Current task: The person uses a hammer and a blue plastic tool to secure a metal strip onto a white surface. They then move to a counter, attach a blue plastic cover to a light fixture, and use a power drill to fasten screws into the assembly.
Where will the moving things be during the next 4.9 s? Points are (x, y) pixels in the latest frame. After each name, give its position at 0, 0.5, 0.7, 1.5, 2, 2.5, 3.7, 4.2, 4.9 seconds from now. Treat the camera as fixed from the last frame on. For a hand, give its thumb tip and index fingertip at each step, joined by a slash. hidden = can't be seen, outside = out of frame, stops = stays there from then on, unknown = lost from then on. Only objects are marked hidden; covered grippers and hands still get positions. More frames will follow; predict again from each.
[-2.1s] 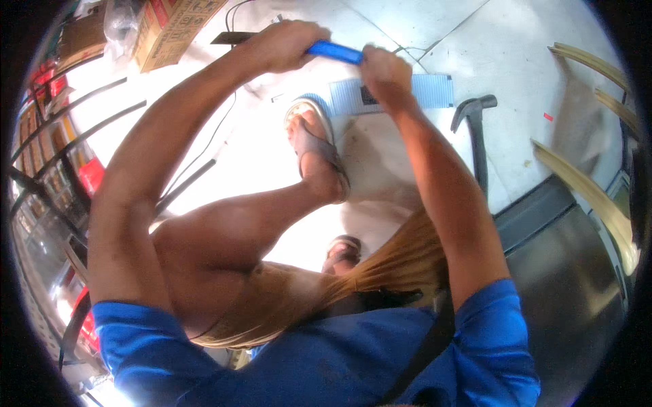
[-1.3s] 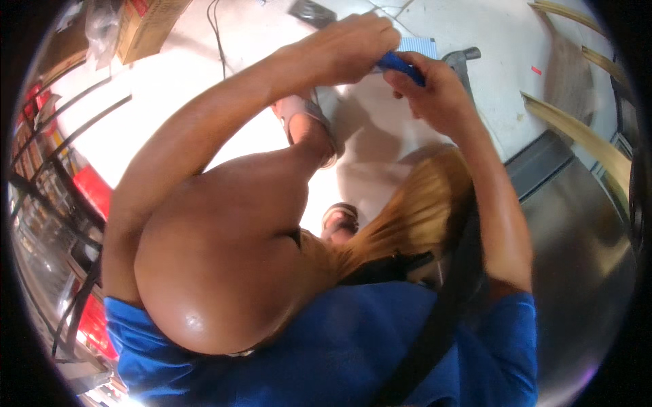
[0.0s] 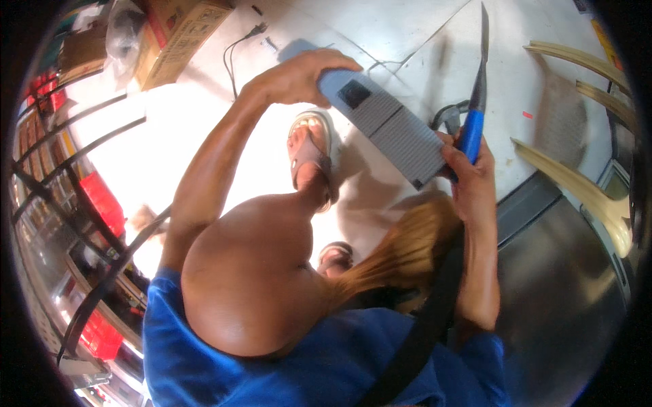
blue-handled metal scraper: (479, 90) (407, 112) (405, 114) (348, 174) (342, 163) (348, 147) (430, 95) (401, 46) (377, 69)
black claw hammer: (451, 124) (451, 124) (451, 124) (451, 124) (451, 124) (451, 124) (451, 124) (451, 124) (462, 143)
light blue ribbed plastic panel: (365, 105) (324, 110) (323, 108) (307, 107) (312, 102) (317, 91) (359, 83) (379, 77) (379, 77)
left hand: (327, 101)/(360, 67) (315, 100)/(324, 98) (305, 84)/(341, 93) (291, 104)/(329, 103) (293, 100)/(331, 100) (303, 92)/(335, 89) (356, 116)/(329, 95) (431, 57)/(428, 39) (444, 30)/(420, 41)
right hand: (445, 145)/(452, 131) (363, 184)/(377, 164) (357, 184)/(375, 162) (365, 211)/(364, 191) (356, 212)/(361, 183) (366, 190)/(371, 158) (467, 84)/(473, 73) outside/(447, 10) (456, 133)/(465, 127)

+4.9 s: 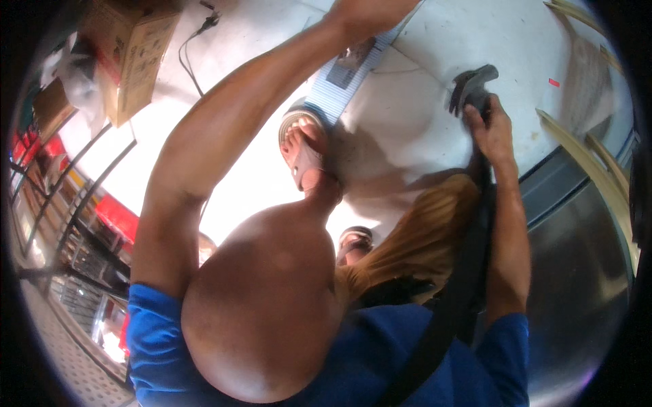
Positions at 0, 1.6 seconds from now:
right hand: (471, 103)/(481, 93) outside

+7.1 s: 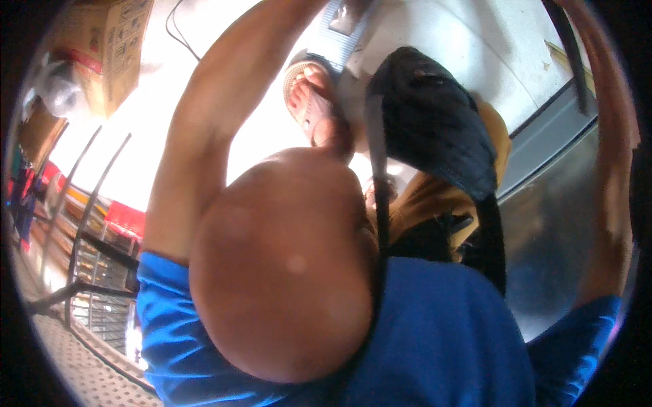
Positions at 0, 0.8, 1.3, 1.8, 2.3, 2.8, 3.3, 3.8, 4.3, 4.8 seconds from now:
blue-handled metal scraper: (348, 14) (345, 20) (338, 26) (332, 32) outside (307, 6) (299, 9) (315, 27) (342, 58) (310, 39)
black claw hammer: hidden hidden (553, 52) (501, 62) (490, 60) (488, 57) (486, 57) (483, 56) (483, 56) (490, 58)
light blue ribbed plastic panel: (348, 22) (348, 22) (348, 22) (348, 22) (348, 22) (348, 22) (348, 22) (348, 22) (348, 22) outside
left hand: outside outside outside (355, 36)/(349, 28) outside (342, 11)/(322, 3) (336, 11)/(317, 6) (332, 26)/(329, 11) (351, 60)/(356, 43) (356, 25)/outside

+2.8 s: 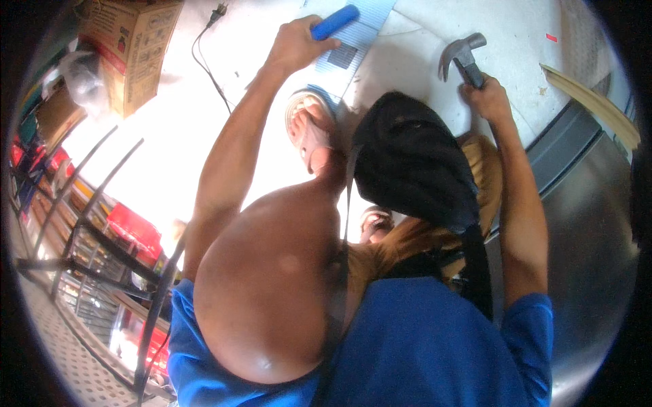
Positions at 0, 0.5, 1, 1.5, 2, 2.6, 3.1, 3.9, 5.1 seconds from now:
blue-handled metal scraper: (301, 41) (294, 44) (307, 60) (331, 89) (292, 82) (369, 69) (261, 92) (233, 145) (206, 153)
black claw hammer: (479, 85) (477, 85) (475, 84) (474, 84) (482, 86) (535, 112) (528, 122) (503, 90) (501, 98)
light blue ribbed plastic panel: (354, 34) (354, 34) (354, 34) (354, 34) (350, 20) (414, 20) (426, 14) stops
left hand: (338, 45)/(321, 38) (333, 46)/(317, 40) (329, 60)/(326, 45) (346, 93)/(351, 77) (350, 59)/(326, 24) (431, 52)/(455, 34) (312, 103)/(306, 85) (273, 150)/(272, 144) (335, 77)/(315, 34)
right hand: (465, 88)/(472, 80) (463, 86)/(472, 82) (463, 87)/(472, 82) (463, 86)/(472, 83) (469, 77)/(480, 77) (519, 114)/(522, 104) (508, 100)/(513, 105) (487, 73)/(494, 82) (484, 79)/(490, 89)

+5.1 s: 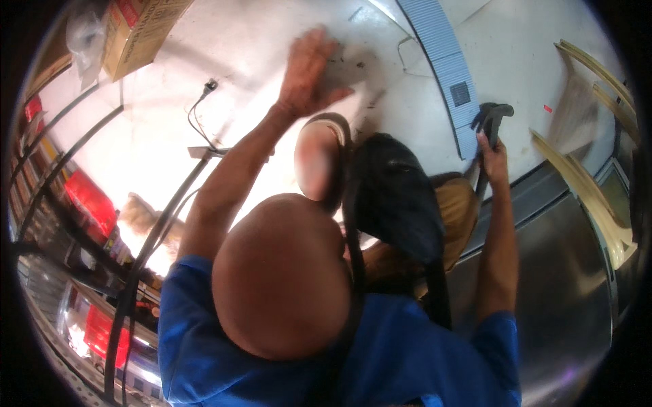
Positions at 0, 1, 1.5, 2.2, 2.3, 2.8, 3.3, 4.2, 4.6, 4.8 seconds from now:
blue-handled metal scraper: (226, 153) (226, 153) (226, 153) (245, 137) (286, 123) (260, 107) (368, 128) (372, 92) (367, 80) (369, 85)
black claw hammer: (487, 151) (484, 146) (458, 127) (438, 147) (443, 150) (461, 179) (511, 172) (512, 155) (508, 150) (512, 147)
light blue ribbed plastic panel: (449, 66) (449, 66) (449, 66) (449, 66) (449, 66) (303, 49) (281, 77) stops
left hand: (352, 100)/(348, 55) (364, 95)/(384, 75) (306, 64)/(302, 45) (274, 113)/(275, 95) (311, 95)/(325, 74) (286, 79)/(311, 69) (441, 108)/(427, 85) (427, 88)/(421, 78) (424, 70)/(416, 62) (424, 81)/(418, 72)
right hand: (478, 132)/(478, 140) (475, 132)/(476, 134) (439, 119)/(450, 124) (418, 149)/(424, 143) (425, 149)/(428, 146) (443, 163)/(443, 165) (500, 148)/(501, 153) (510, 125)/(505, 136) (511, 114)/(501, 126) (522, 111)/(505, 121)

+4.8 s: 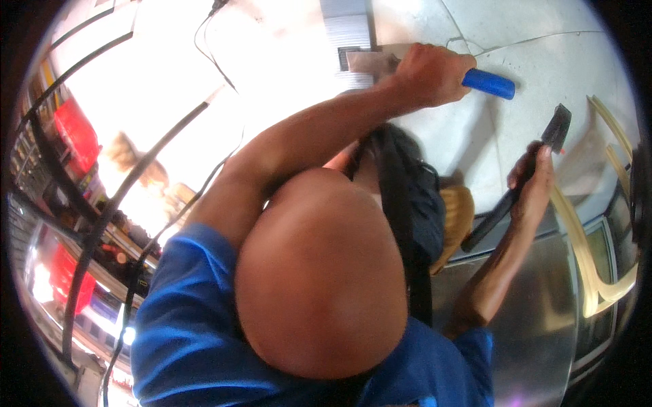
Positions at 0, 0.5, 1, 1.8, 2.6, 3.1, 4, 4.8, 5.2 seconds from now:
blue-handled metal scraper: (430, 70) (429, 72) (422, 70) (419, 68) (418, 62) (410, 60) (396, 58) (382, 53) (383, 49)
black claw hammer: (528, 171) (526, 170) (536, 175) (540, 162) (547, 168) (527, 150) (503, 126) (501, 114) (504, 112)
left hand: (465, 85)/(461, 74) (468, 88)/(466, 74) (465, 79)/(462, 69) (459, 72)/(456, 65) (452, 59)/(459, 44) (451, 53)/(452, 43) (433, 40)/(432, 35) (428, 35)/(424, 29) (424, 30)/(421, 24)
right hand: (546, 143)/(527, 146) (545, 141)/(526, 145) (565, 150)/(539, 145) (565, 125)/(545, 137) (574, 124)/(554, 135) (533, 95)/(520, 117) (501, 71)/(496, 106) (497, 52)/(491, 81) (497, 51)/(490, 79)

